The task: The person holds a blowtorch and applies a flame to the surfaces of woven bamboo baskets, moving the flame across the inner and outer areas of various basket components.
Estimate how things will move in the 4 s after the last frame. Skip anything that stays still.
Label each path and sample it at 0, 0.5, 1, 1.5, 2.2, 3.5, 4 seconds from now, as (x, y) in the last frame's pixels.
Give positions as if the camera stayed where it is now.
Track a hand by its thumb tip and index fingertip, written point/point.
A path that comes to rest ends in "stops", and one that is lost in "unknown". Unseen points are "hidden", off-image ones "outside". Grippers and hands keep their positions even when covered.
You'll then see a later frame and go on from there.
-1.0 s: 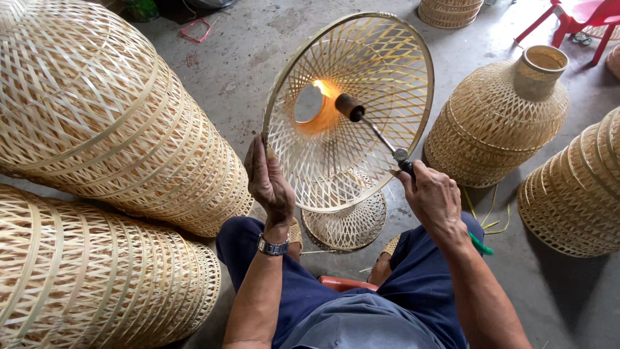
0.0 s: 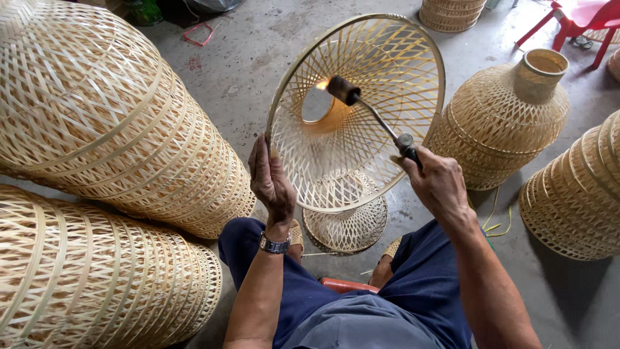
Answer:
conical woven bamboo lampshade: (355, 112) (354, 103) (347, 102) (341, 101) (337, 103) (327, 88) (339, 100)
gas blowtorch: (380, 121) (360, 141) (383, 130) (376, 144) (394, 151) (381, 157) (340, 118)
left hand: (274, 155)/(262, 137) (269, 149)/(258, 131) (263, 151)/(250, 132) (259, 147)/(247, 130) (256, 150)/(247, 132) (236, 128)/(224, 108) (250, 133)/(239, 113)
right hand: (401, 159)/(414, 163) (393, 172)/(404, 168) (402, 169)/(421, 176) (395, 181)/(417, 186) (422, 184)/(430, 188) (405, 194)/(418, 188) (376, 148)/(385, 143)

